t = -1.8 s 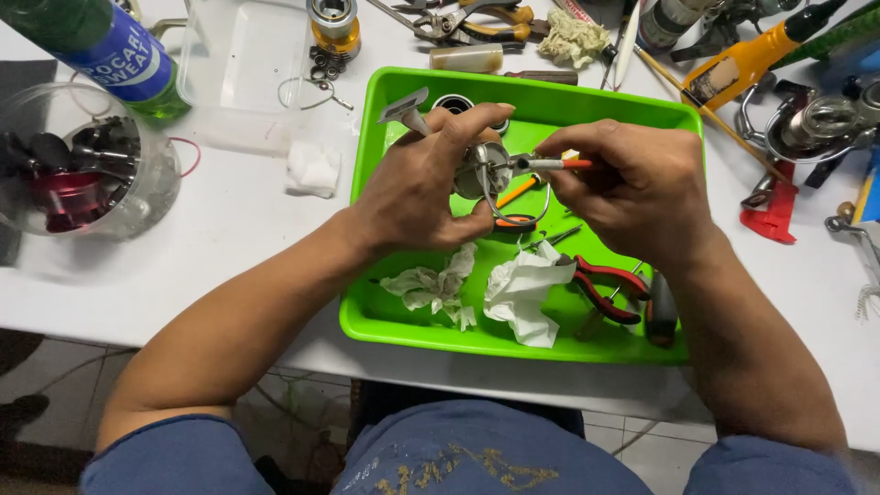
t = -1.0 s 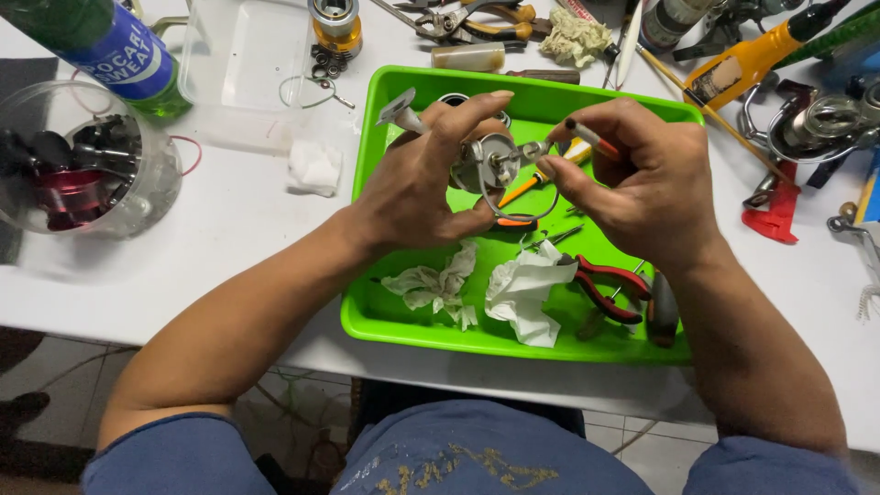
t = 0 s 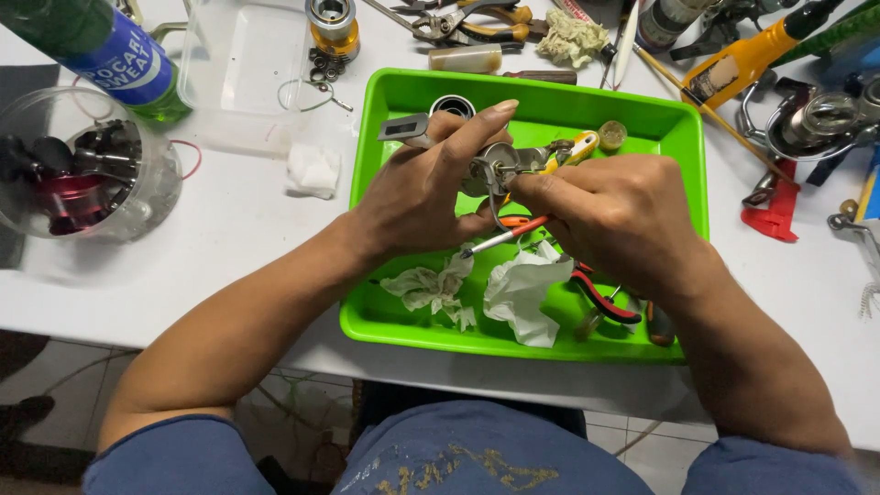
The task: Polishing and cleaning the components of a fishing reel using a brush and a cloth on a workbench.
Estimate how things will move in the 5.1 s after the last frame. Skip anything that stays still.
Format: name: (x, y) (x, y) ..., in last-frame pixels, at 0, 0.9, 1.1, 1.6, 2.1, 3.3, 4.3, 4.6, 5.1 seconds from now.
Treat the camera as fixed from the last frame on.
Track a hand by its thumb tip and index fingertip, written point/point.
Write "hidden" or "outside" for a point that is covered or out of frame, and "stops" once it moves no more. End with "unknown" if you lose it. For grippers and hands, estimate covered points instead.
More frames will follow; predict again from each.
silver fishing reel body: (492, 169) (492, 170) (491, 170) (490, 166) (494, 166) (498, 172) (498, 178) (496, 181) (491, 202)
thin red paintbrush: (536, 223) (611, 187) (608, 187) (601, 189) (603, 173) (594, 189) (573, 195) (570, 190) (599, 175)
left hand: (492, 196)/(497, 107) (494, 206)/(499, 107) (492, 200)/(498, 108) (490, 198)/(493, 102) (492, 186)/(497, 110) (514, 202)/(506, 122) (486, 197)/(507, 121) (488, 203)/(503, 112) (499, 225)/(523, 108)
right hand: (534, 182)/(516, 193) (549, 168)/(559, 157) (553, 165)/(555, 154) (545, 168)/(551, 151) (543, 172)/(546, 156) (542, 182)/(544, 168) (541, 185)/(537, 170) (544, 190)/(539, 180) (550, 188)/(549, 168)

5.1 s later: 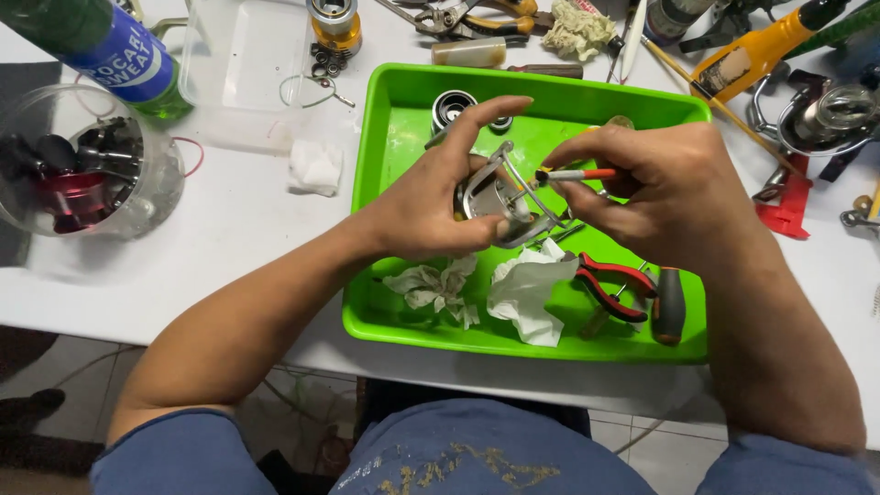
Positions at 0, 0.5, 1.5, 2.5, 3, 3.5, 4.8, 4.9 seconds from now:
silver fishing reel body: (492, 201) (492, 209) (457, 136) (494, 152) (505, 174) (501, 171) (487, 158) (488, 156)
thin red paintbrush: (604, 173) (582, 187) (539, 283) (747, 226) (707, 129) (709, 160) (704, 204) (717, 183)
left hand: (501, 224)/(526, 105) (499, 226)/(533, 128) (448, 140)/(439, 19) (495, 182)/(491, 93) (488, 199)/(518, 135) (504, 210)/(505, 108) (490, 188)/(470, 88) (497, 188)/(469, 82)
right hand: (553, 186)/(552, 166) (545, 204)/(539, 193) (549, 291)/(557, 286) (708, 219)/(676, 185) (653, 140)/(612, 146) (657, 160)/(624, 156) (639, 194)/(603, 181) (676, 175)/(632, 164)

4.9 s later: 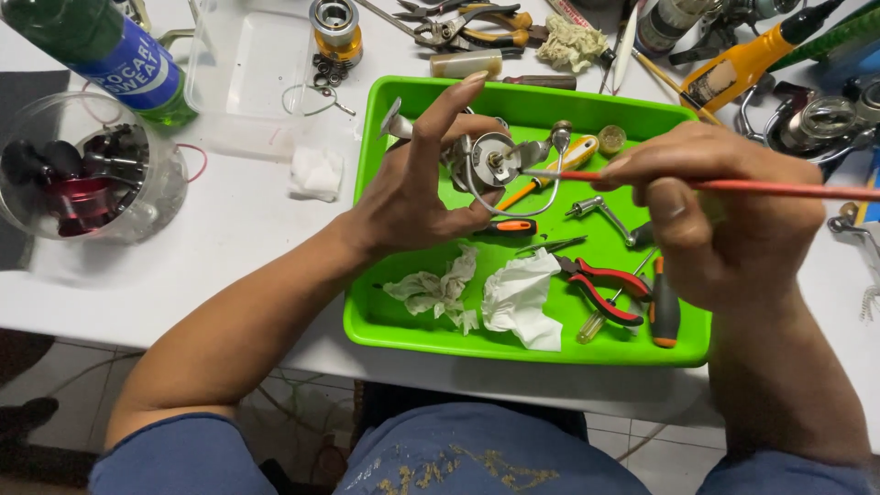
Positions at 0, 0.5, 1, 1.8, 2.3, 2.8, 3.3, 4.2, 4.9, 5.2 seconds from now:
silver fishing reel body: (485, 161) (496, 167) (486, 156) (489, 168) (487, 166) (505, 184) (464, 129) (493, 181) (479, 156) (434, 138)
thin red paintbrush: (701, 184) (696, 160) (648, 246) (702, 136) (702, 148) (706, 136) (783, 61) (691, 121) (674, 145) (674, 145)
crumpled white tissue: (521, 298) (521, 298) (521, 298) (521, 298) (521, 298) (521, 298) (521, 298) (521, 298) (521, 298) (531, 244)
left hand: (494, 193)/(467, 90) (499, 192)/(478, 106) (497, 182)/(471, 94) (501, 200)/(473, 98) (497, 198)/(472, 96) (488, 205)/(516, 146) (457, 161)/(420, 33) (493, 205)/(487, 117) (479, 185)/(453, 66) (415, 116)/(448, 41)
right hand: (663, 177)/(622, 168) (659, 159)/(620, 153) (588, 217)/(567, 199) (671, 128)/(630, 134) (667, 144)/(625, 154) (660, 138)/(623, 143) (805, 117)/(786, 68) (699, 134)/(694, 117) (549, 312)/(540, 251) (560, 262)/(571, 252)

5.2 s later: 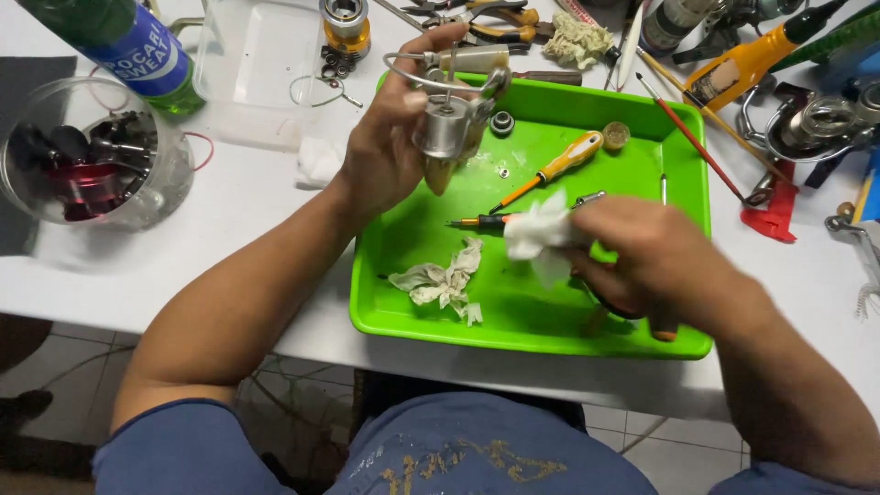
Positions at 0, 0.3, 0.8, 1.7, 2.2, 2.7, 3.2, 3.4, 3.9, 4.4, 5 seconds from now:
silver fishing reel body: (445, 128) (463, 186) (459, 189) (451, 192) (452, 208) (450, 201) (457, 198) (457, 198) (457, 198) (460, 203) (464, 197)
crumpled white tissue: (539, 235) (526, 106) (503, 86) (477, 143) (497, 166) (528, 216) (513, 199) (486, 185) (486, 191) (484, 206) (491, 207)
left hand: (428, 105)/(461, 33) (487, 136)/(505, 122) (480, 143)/(493, 122) (426, 146)/(437, 61) (442, 162)/(460, 62) (447, 159)/(462, 61) (452, 145)/(476, 63) (451, 141)/(474, 59) (461, 141)/(476, 62) (459, 139)/(463, 59) (474, 138)/(447, 66)
right hand: (566, 255)/(577, 244) (541, 144)/(544, 128) (496, 141)/(508, 115) (491, 196)/(470, 175) (503, 215)/(479, 204) (525, 222)/(535, 182) (501, 208)/(499, 185) (505, 206)/(484, 197) (508, 218)/(485, 211) (491, 240)/(489, 232) (502, 236)/(496, 221)

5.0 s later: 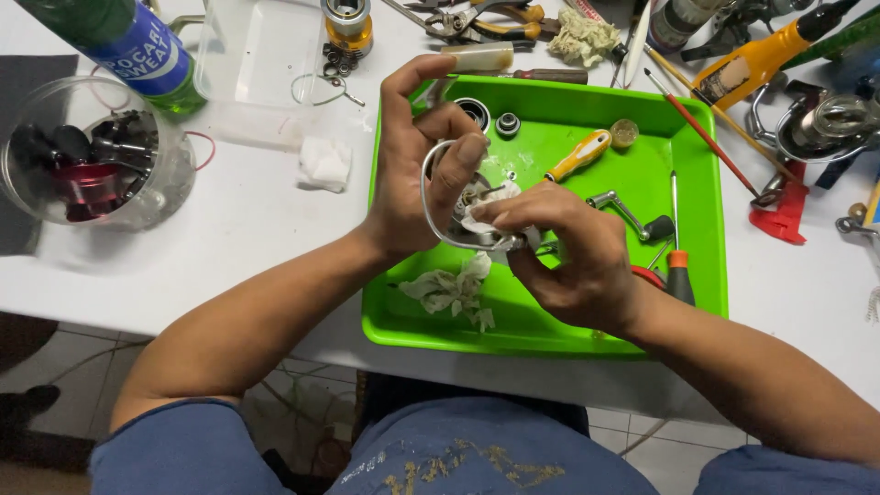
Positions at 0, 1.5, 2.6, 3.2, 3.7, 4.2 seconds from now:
silver fishing reel body: (467, 201) (478, 187) (589, 159) (520, 148) (490, 119) (522, 157)
crumpled white tissue: (495, 212) (518, 190) (650, 146) (582, 161) (542, 181) (549, 193)
left hand: (477, 140)/(451, 67) (490, 139)/(479, 55) (456, 106)/(466, 91) (456, 121)/(542, 141) (448, 101)/(479, 94) (474, 169)/(541, 143)
right hand: (506, 239)/(499, 226) (526, 187)/(532, 177) (586, 210)/(577, 143) (528, 183)/(563, 105) (560, 172)/(569, 164) (550, 185)/(562, 177)

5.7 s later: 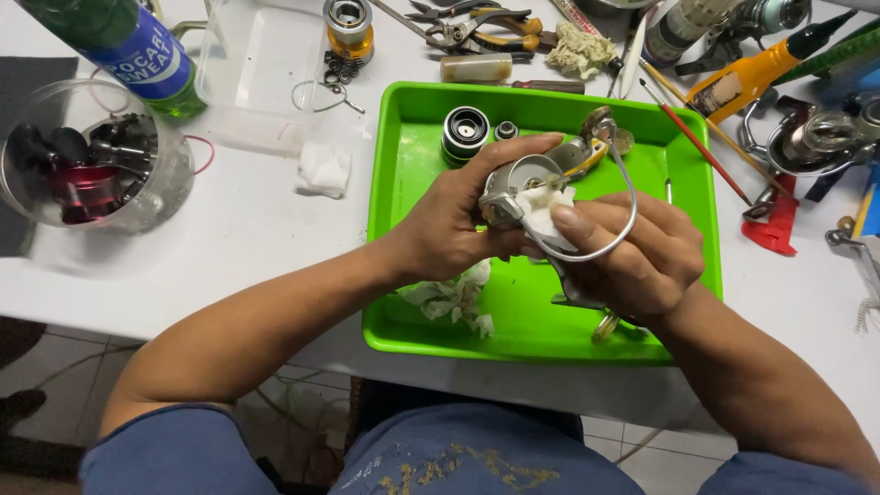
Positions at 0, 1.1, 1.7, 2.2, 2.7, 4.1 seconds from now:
silver fishing reel body: (524, 191) (526, 191) (518, 196) (518, 164) (477, 109) (527, 176)
crumpled white tissue: (545, 214) (572, 229) (546, 209) (558, 182) (534, 270) (539, 288)
left hand: (543, 246)/(551, 142) (527, 245)/(549, 149) (534, 239)/(552, 172) (527, 207)/(534, 142) (473, 124)/(490, 117) (534, 203)/(535, 185)
right hand: (552, 242)/(567, 216) (573, 261)/(584, 225) (529, 226)/(553, 185) (565, 185)/(555, 164) (593, 202)/(563, 196) (629, 158)/(624, 93)

